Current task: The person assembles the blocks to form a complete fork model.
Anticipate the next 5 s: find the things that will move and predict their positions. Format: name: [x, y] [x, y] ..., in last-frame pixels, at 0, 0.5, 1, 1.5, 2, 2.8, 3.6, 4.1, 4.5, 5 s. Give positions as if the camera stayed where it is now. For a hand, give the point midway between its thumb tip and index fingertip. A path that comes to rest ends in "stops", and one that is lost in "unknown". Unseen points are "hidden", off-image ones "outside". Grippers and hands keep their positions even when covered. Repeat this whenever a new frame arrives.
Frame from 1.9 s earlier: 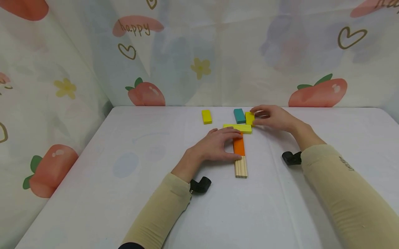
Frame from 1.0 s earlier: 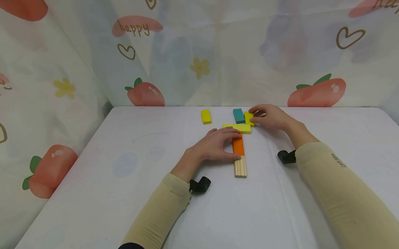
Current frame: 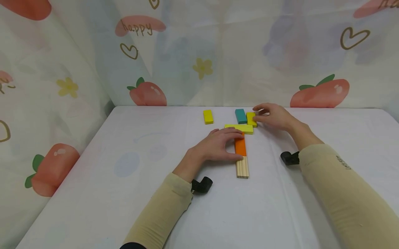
right hand: [260, 115] [258, 113] [252, 114] [248, 115] [247, 116] [245, 116] [246, 113] [246, 115] stops

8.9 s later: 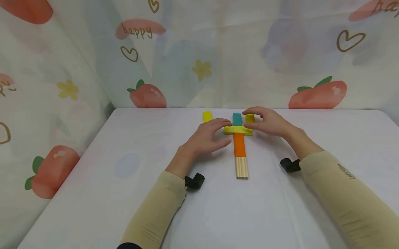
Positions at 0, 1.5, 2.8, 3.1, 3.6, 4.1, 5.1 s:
short yellow block: [208, 118] [208, 118] [210, 118] [211, 118] [216, 117] [220, 118] [223, 119]
left hand: [238, 133] [215, 116] [218, 117] [218, 117] [224, 117] [228, 118] [229, 116]
right hand: [250, 120] [245, 131] [246, 132] unknown

